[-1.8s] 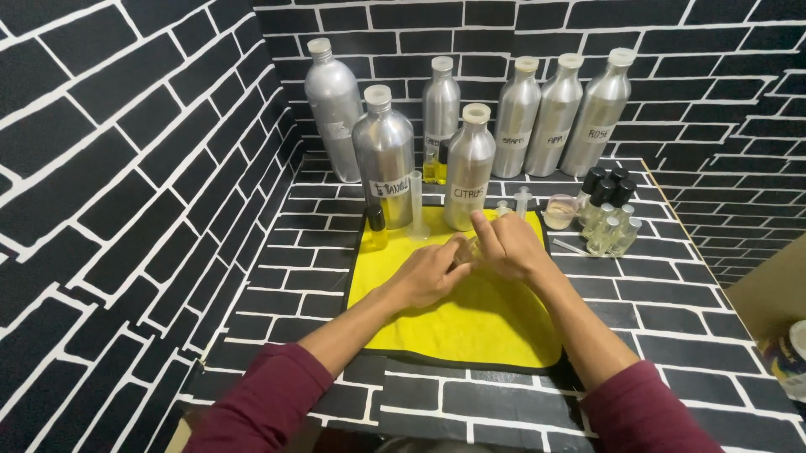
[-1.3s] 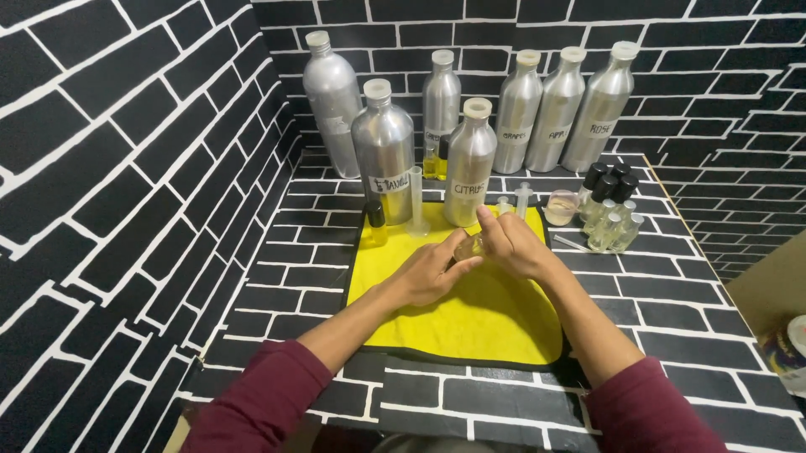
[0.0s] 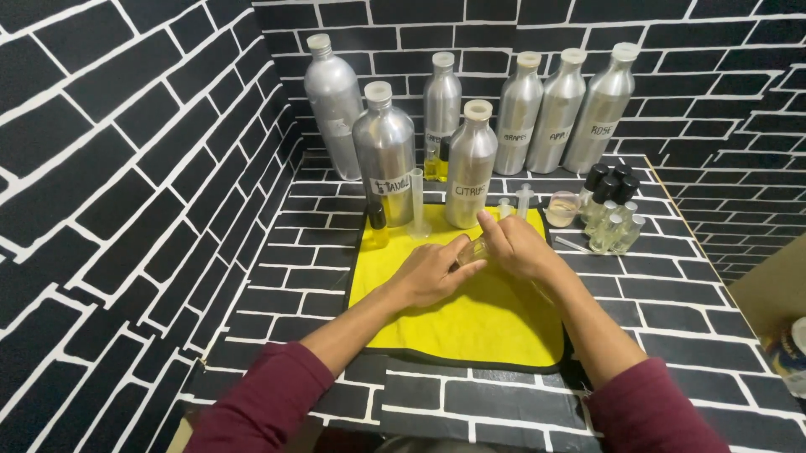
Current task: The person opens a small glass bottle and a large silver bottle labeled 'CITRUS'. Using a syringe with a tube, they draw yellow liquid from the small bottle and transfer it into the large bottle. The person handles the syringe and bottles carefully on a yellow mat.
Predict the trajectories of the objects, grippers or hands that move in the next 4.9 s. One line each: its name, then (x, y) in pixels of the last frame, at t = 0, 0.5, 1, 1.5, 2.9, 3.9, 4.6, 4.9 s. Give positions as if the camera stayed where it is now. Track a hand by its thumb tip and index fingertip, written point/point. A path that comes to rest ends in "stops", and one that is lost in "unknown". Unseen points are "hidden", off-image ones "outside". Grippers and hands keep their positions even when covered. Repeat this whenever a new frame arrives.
small clear glass bottle: (471, 252) (470, 250) (453, 235) (450, 234) (448, 237) stops
left hand: (483, 265)/(466, 266) (482, 262)/(469, 262) (476, 247)/(469, 231) (469, 249)/(464, 230) (461, 252)/(459, 229) (471, 256)/(460, 226) (481, 108)/(461, 86) (486, 103)/(482, 88)
right hand: (486, 216)/(496, 259) (486, 214)/(496, 254) (510, 189)/(517, 221) (490, 218)/(508, 231) (489, 237)/(479, 232) (490, 234)/(484, 233) (494, 207)/(495, 185) (490, 214)/(492, 177)

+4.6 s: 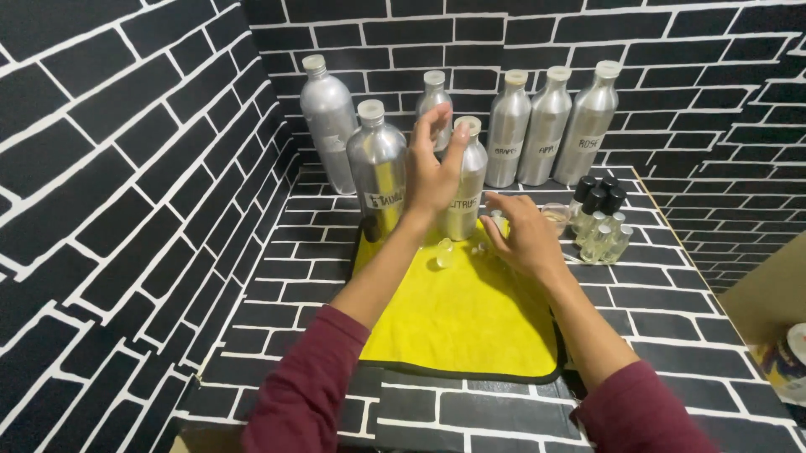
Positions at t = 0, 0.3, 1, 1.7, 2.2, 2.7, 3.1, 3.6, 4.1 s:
translucent cap of CITRUS bottle: (467, 125) (468, 124) (470, 126) (473, 125) (468, 124) (467, 124) (469, 123) (432, 148) hidden
left hand: (469, 126)/(450, 105) (474, 121)/(471, 106) (488, 123)/(462, 116) (473, 111)/(478, 108) (494, 122)/(465, 114) (494, 125)/(477, 102) (486, 129)/(472, 125) (449, 158)/(436, 145) (428, 213)/(437, 199)
right hand: (486, 220)/(486, 198) (481, 226)/(483, 191) (476, 235)/(482, 195) (478, 233)/(483, 192) (481, 236)/(485, 193) stops

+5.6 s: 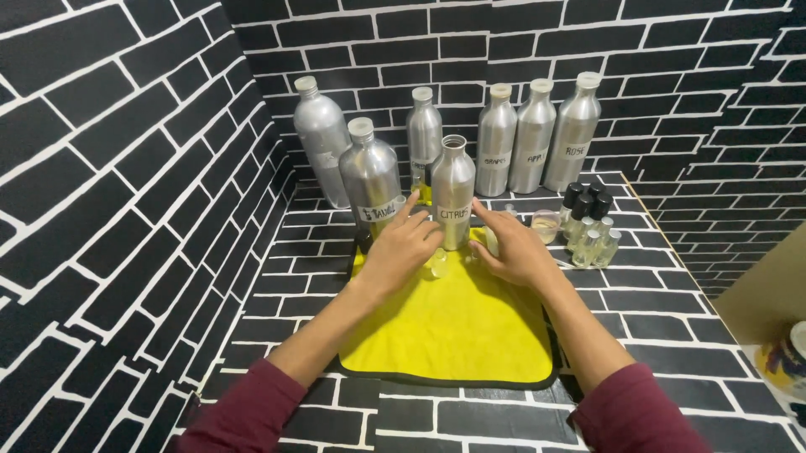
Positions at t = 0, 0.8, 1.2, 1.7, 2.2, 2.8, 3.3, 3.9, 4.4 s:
translucent cap of ETHANOL bottle: (360, 126) (358, 127) (357, 126) (361, 125) (361, 125) (358, 124) (357, 124) (358, 122) (343, 111)
left hand: (428, 246)/(439, 236) (365, 125)/(355, 113) (371, 120)/(358, 116) (356, 117)/(356, 112) (359, 113)/(364, 113) (380, 115)/(349, 120) (371, 115)/(357, 106) (366, 112)/(364, 111) (362, 104)/(345, 118)

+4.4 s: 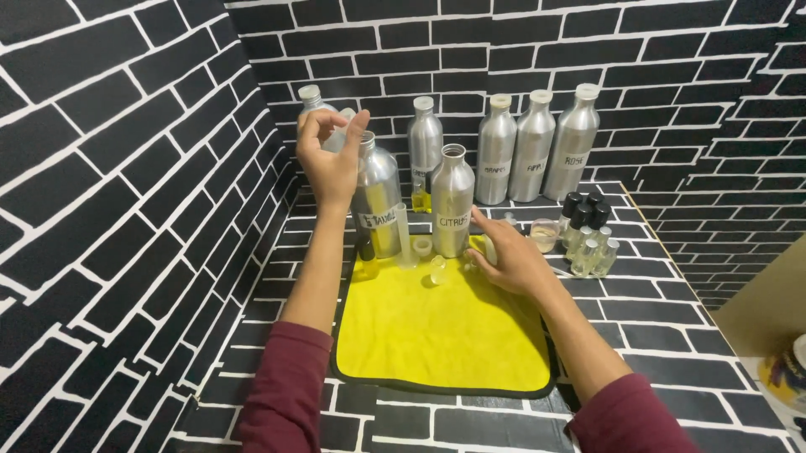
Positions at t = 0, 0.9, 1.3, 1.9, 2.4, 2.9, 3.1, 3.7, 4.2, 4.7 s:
translucent cap of ETHANOL bottle: (345, 120) (335, 258) stops
plastic syringe with tube: hidden hidden hidden hidden (508, 226) (500, 227) (496, 226) (511, 190) stops
left hand: (364, 112)/(347, 125) (343, 270)/(337, 253) (317, 211)/(321, 199) (442, 253)/(445, 241) (451, 278)/(443, 246) (448, 279)/(445, 255) stops
right hand: (476, 256)/(473, 209) (476, 256)/(475, 209) (477, 254)/(473, 210) (502, 223)/(493, 214) (509, 234)/(507, 224) (499, 243)/(499, 231) (498, 242)/(509, 218) (503, 195)/(508, 193) (519, 174)/(516, 176) (516, 170)/(521, 168)

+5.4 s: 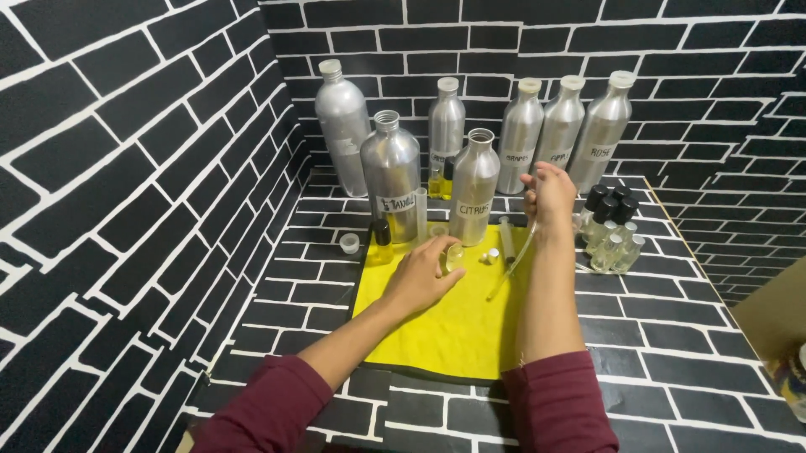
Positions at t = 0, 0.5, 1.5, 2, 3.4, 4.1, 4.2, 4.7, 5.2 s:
right hand: (545, 170)/(542, 163) (548, 167)/(540, 161) (557, 162)/(553, 166) (545, 173)/(530, 177) (554, 160)/(535, 164) (550, 169)/(533, 168) (551, 165)/(537, 165) (532, 167)/(534, 162) (551, 161)/(551, 150)

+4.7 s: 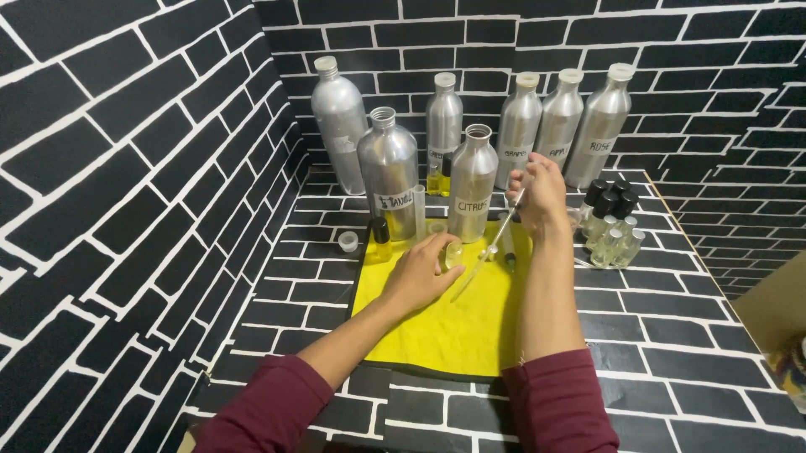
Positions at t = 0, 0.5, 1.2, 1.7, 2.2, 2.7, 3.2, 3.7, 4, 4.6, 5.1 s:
plastic syringe with tube: (526, 182) (536, 179) (605, 146) (619, 148) (603, 142) (536, 131) stops
right hand: (531, 162)/(532, 156) (549, 155)/(549, 144) (639, 143)/(628, 141) (655, 153)/(644, 149) (641, 135)/(644, 131) (574, 113)/(584, 105) (569, 116)/(573, 111) (567, 120)/(583, 114) (567, 118)/(592, 114) (583, 124)/(591, 117) (587, 121)/(601, 119)

